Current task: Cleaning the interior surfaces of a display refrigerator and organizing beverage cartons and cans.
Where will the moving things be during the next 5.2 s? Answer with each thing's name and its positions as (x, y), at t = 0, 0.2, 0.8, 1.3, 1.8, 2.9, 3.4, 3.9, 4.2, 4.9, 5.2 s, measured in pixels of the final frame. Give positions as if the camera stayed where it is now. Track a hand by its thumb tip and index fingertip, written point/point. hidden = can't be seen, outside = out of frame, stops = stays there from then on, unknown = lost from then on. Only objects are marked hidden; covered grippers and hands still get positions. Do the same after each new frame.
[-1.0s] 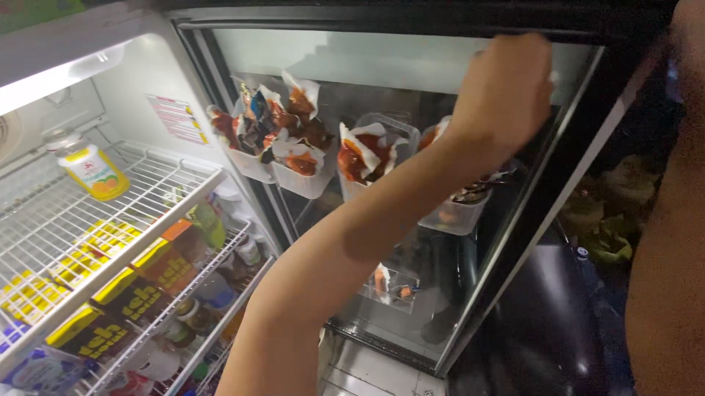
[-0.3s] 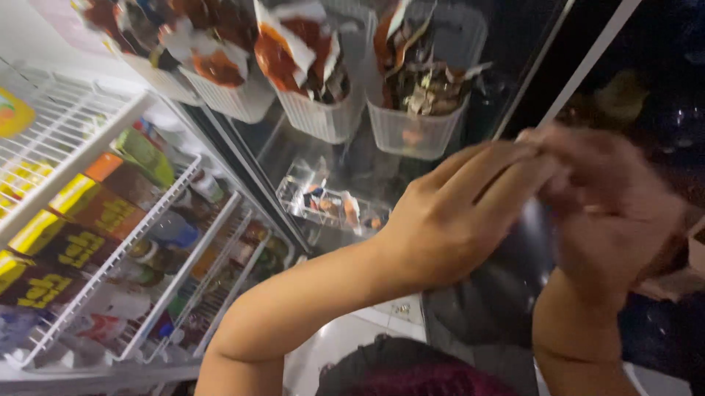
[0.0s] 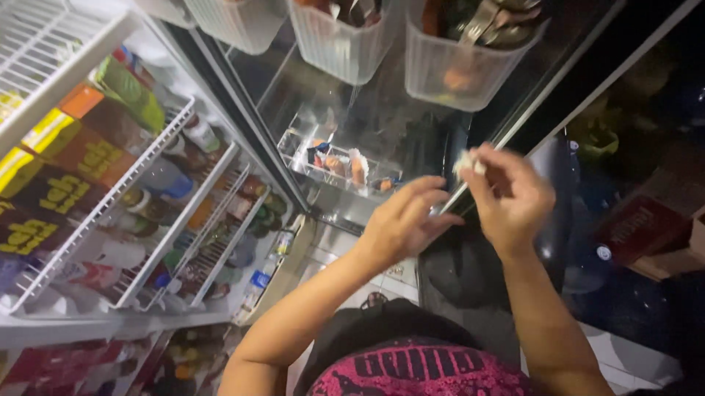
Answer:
small crumpled white tissue: (468, 164) (458, 122) (399, 137) (352, 132) (314, 105) hidden (285, 267) hidden hidden hidden (124, 181)
left hand: (454, 213)/(444, 196) (379, 197)/(371, 186) (320, 209)/(311, 193) (316, 216)/(313, 203) (292, 221)/(287, 213) (250, 243)/(241, 232) (294, 271)/(271, 248) (282, 276)/(267, 256) (286, 276)/(268, 259) (267, 268)/(239, 253) (64, 277)/outside
right hand: (460, 169)/(481, 152) (446, 109)/(457, 116) (400, 148)/(390, 140) (360, 138)/(347, 134) (322, 103)/(314, 103) (250, 142)/(249, 144) (286, 257)/(287, 254) (298, 271)/(294, 261) (301, 271)/(300, 265) (257, 263)/(256, 262) (125, 186)/(123, 177)

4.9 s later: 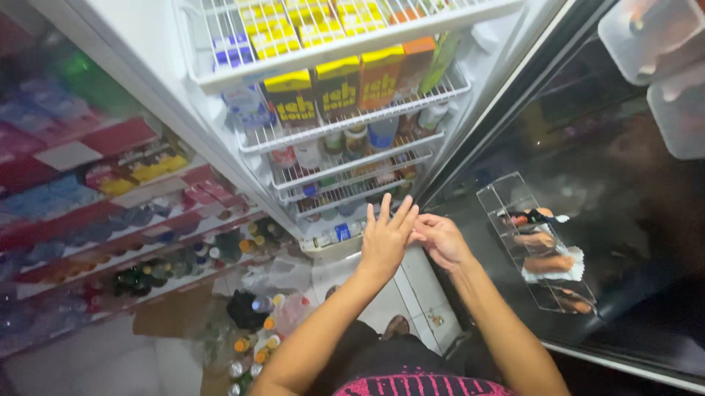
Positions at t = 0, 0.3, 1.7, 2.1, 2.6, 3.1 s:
small crumpled white tissue: hidden (438, 92) (295, 35) (433, 16) (500, 4) outside
left hand: (422, 234)/(417, 205) (363, 121)/(338, 90) (277, 59)/(269, 34) (326, 56)/(322, 43) (330, 49)/(325, 39) (330, 56)/(328, 40)
right hand: (413, 221)/(413, 219) (433, 96)/(441, 90) (291, 50)/(286, 37) (429, 21)/(433, 18) outside/(500, 2) outside

